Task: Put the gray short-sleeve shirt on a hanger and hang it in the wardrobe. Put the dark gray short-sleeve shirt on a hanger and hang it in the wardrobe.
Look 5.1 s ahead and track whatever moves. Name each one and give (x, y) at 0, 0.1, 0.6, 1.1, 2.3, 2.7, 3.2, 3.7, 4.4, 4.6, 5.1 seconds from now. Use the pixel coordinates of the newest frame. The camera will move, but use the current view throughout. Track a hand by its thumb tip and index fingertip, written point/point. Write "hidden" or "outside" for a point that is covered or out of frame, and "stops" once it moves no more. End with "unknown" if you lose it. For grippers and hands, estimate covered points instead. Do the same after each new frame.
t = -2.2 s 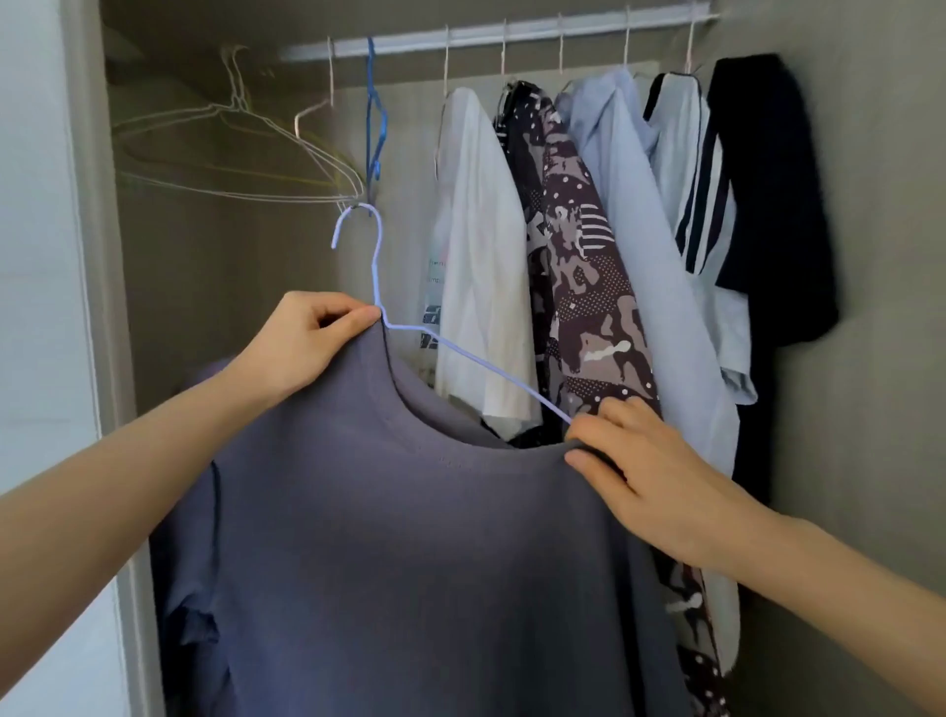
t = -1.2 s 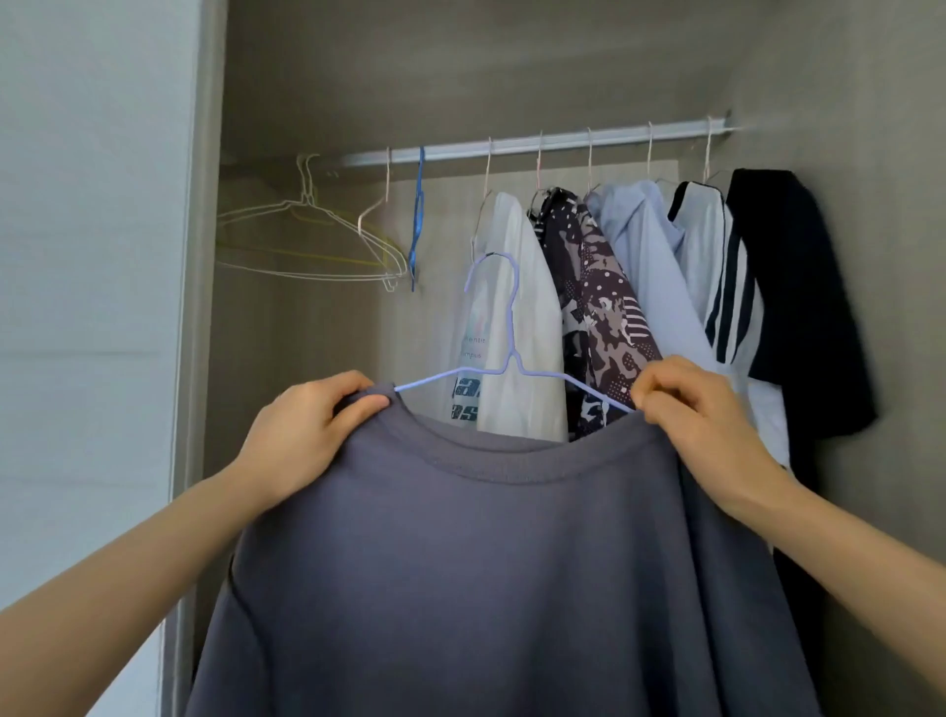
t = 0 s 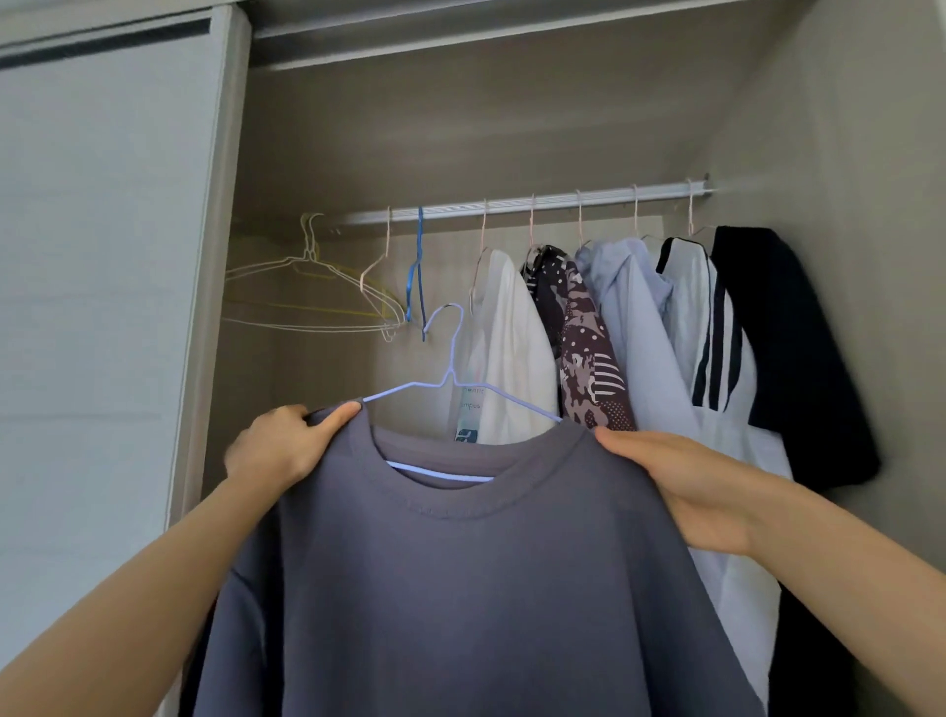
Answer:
gray short-sleeve shirt: (466, 599) (464, 597) (517, 502) (510, 474) (417, 435) (422, 454) (430, 456) (443, 500) (448, 556) (448, 556) hidden
lavender hanger: (451, 384) (450, 383) (477, 311) (470, 256) (444, 223) (435, 248) (435, 251) (435, 251) hidden hidden hidden
left hand: (356, 400)/(315, 437) (359, 401)/(320, 436) (412, 379)/(404, 370) (516, 373)/(497, 305) (417, 351)/(414, 357) (417, 379)/(409, 384) (422, 404)/(420, 397) (398, 463)/(404, 450) outside outside unknown
right hand: (593, 432)/(562, 457) (589, 435)/(556, 455) (603, 306)/(584, 322) (519, 279)/(519, 291) (457, 256)/(452, 247) (452, 282)/(453, 265) (434, 315)/(439, 278) (443, 397)/(442, 361) outside outside unknown

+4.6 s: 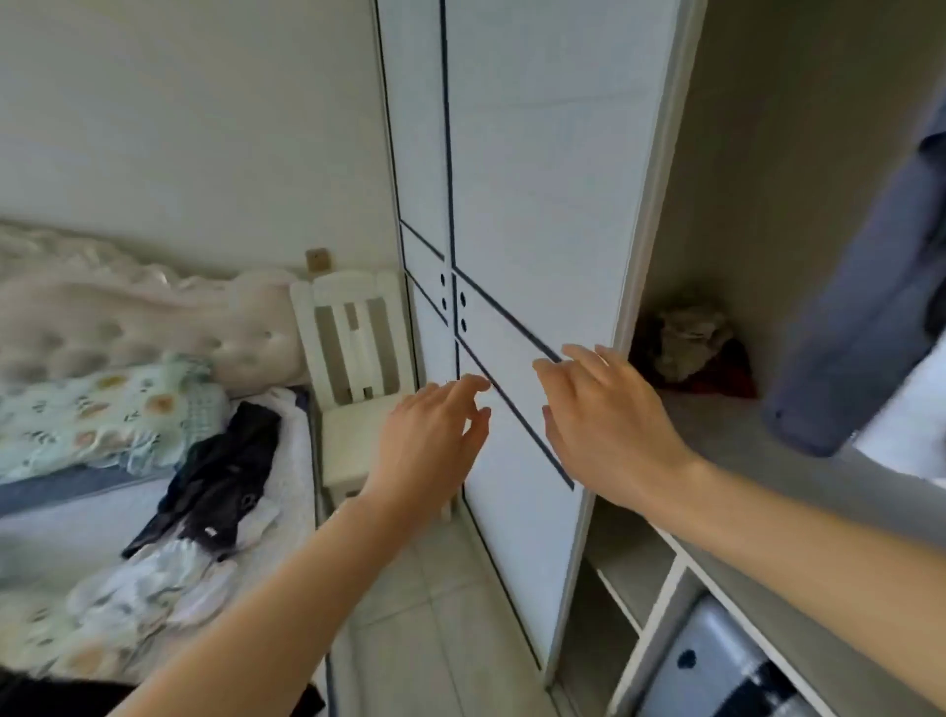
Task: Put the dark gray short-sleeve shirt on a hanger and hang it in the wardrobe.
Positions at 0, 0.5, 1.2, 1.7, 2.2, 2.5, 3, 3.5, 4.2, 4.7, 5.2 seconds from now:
dark gray short-sleeve shirt: (219, 480) (219, 480) (219, 480) (219, 480) (219, 480) (219, 480) (238, 473) (218, 480) (217, 445) (220, 421) (290, 388)
left hand: (487, 404)/(488, 381) (314, 548)/(314, 534) (199, 552)/(197, 552) (248, 478)/(244, 483) (235, 431)/(233, 436) (219, 423)/(218, 430) (217, 445)/(208, 440) (227, 441)/(228, 441) (234, 405)/(239, 408) (247, 383)/(246, 389) (291, 345)/(297, 345)
right hand: (553, 411)/(549, 363) (392, 528)/(376, 499) (290, 501)/(283, 494) (301, 435)/(296, 435) (283, 400)/(275, 401) (266, 401)/(260, 402) (254, 430)/(244, 426) (230, 428)/(239, 442) (249, 397)/(242, 400) (256, 383)/(248, 384) (298, 357)/(286, 340)

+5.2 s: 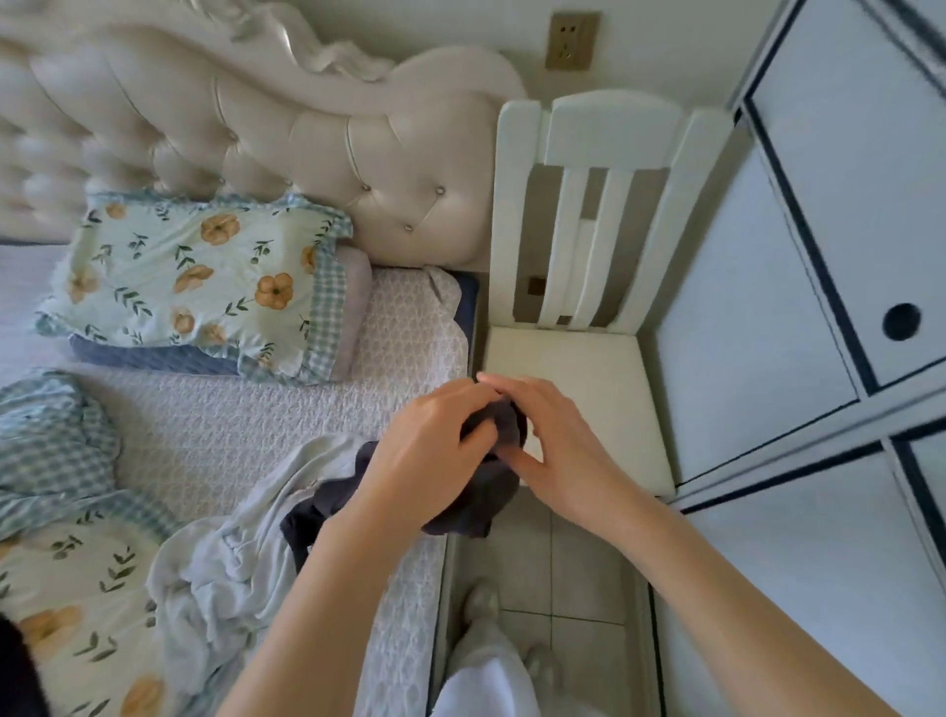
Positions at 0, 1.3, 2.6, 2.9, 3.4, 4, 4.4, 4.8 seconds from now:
dark gray short-sleeve shirt: (458, 495) (867, 670) hidden hidden hidden hidden hidden hidden
left hand: (487, 417)/(504, 420) (770, 413)/(810, 414) unknown
right hand: (496, 440)/(479, 381) outside unknown

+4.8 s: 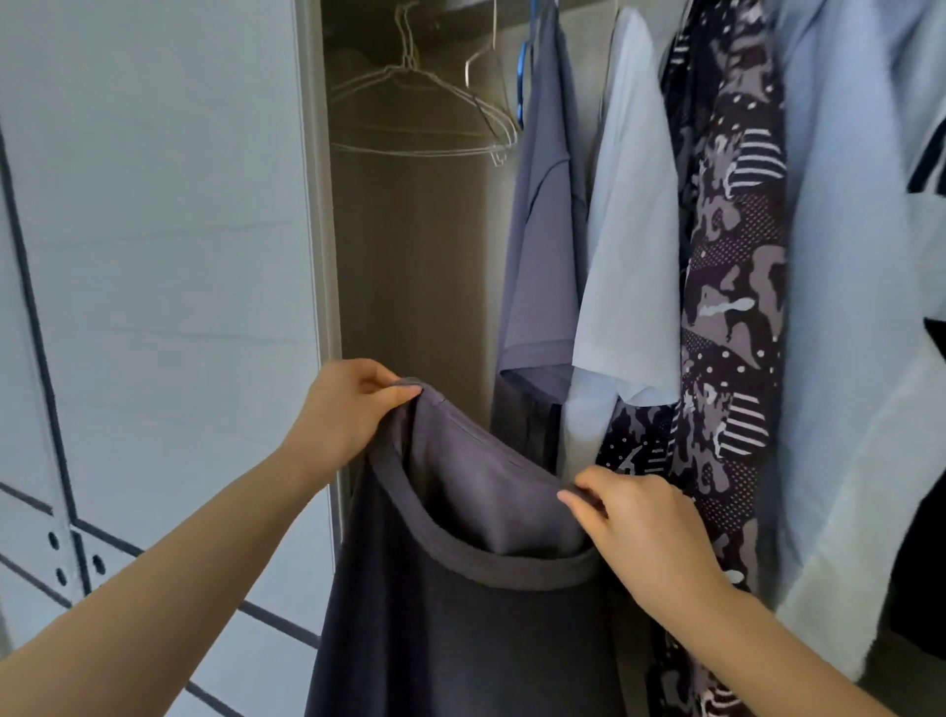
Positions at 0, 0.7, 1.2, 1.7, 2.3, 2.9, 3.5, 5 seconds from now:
dark gray short-sleeve shirt: (473, 606) (429, 400) (428, 331) (427, 310) (427, 311) (427, 327) (423, 385) (225, 663)
blue hanger: (525, 67) (525, 67) (525, 67) (507, 50) (501, 52) (490, 44) (549, 63) (515, 172)
left hand: (413, 383)/(409, 395) (422, 193)/(407, 197) (421, 135)/(410, 139) (423, 134)/(411, 140) (426, 137)/(413, 142) (429, 142)/(415, 146) (409, 151)/(407, 181) (171, 320)/(147, 349)
right hand: (555, 493)/(570, 494) (470, 197)/(481, 188) (503, 31)/outside (525, 71)/(532, 56) (523, 63)/(524, 73) (513, 65)/(518, 70) (572, 87)/(576, 106) (668, 373)/(698, 428)

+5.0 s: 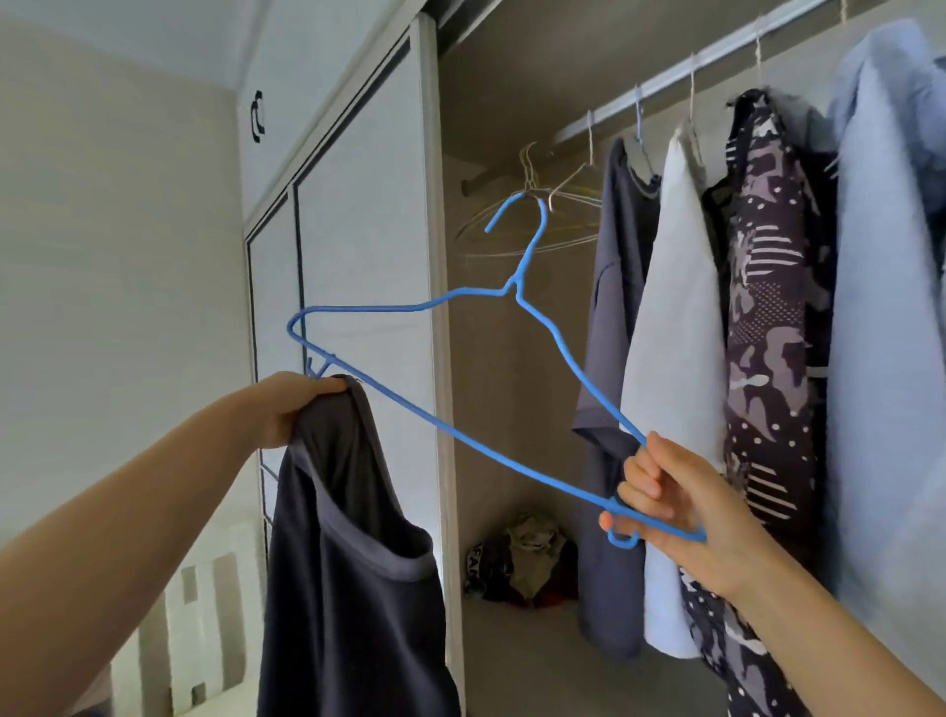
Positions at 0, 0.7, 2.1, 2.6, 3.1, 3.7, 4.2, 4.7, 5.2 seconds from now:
dark gray short-sleeve shirt: (355, 591) (290, 611) (318, 579) (310, 582) (304, 586) (334, 594) (373, 585) (406, 572) (405, 561)
blue hanger: (513, 303) (488, 339) (379, 377) (349, 366) (326, 376) (317, 402) (387, 395) (430, 364) (425, 355)
left hand: (347, 391)/(338, 406) (293, 377)/(300, 390) (360, 376)/(360, 384) (345, 364)/(351, 381) (320, 371)/(325, 387) (308, 398)/(314, 410) (370, 400)/(360, 423) (297, 417)/(260, 445) (313, 403)/(287, 430)
right hand: (637, 437)/(660, 484) (606, 450)/(638, 482) (482, 486)/(498, 521) (467, 486)/(416, 491) (399, 610)/(434, 602) (471, 490)/(487, 514) (446, 400)/(453, 434) (499, 414)/(493, 405) (508, 403)/(513, 430)

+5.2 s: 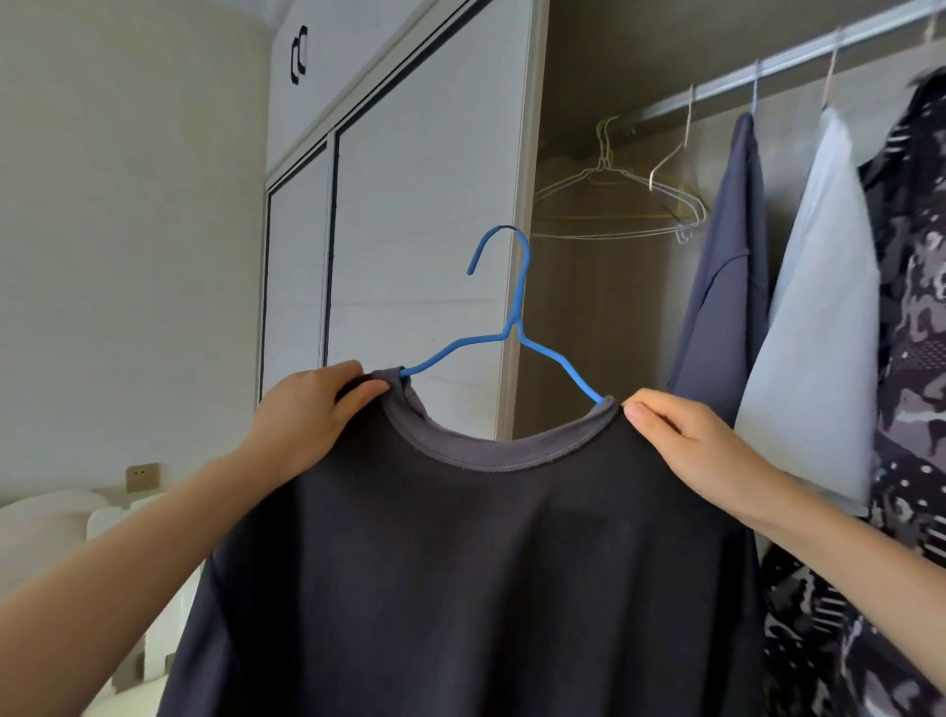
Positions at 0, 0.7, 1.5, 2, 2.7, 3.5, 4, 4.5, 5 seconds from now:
dark gray short-sleeve shirt: (488, 584) (502, 566) (603, 477) (795, 453) (744, 397) (676, 349) (678, 341) (669, 353) (657, 380)
blue hanger: (514, 337) (523, 336) (589, 209) (749, 139) (751, 76) (700, 74) (696, 119) (679, 138) (673, 155)
left hand: (378, 379)/(344, 407) (424, 369)/(394, 396) (483, 274)/(471, 307) (623, 242)/(617, 271) (715, 230)/(737, 241) (649, 278)/(663, 251) (660, 278)/(662, 270) (654, 299)/(659, 295) (633, 330)/(631, 329)
right hand: (622, 406)/(629, 440) (595, 399)/(614, 432) (843, 317)/(769, 345) outside (822, 90)/(802, 125) (701, 109)/(703, 100) (694, 145)/(702, 141) (671, 186)/(694, 147) (651, 239)/(658, 186)

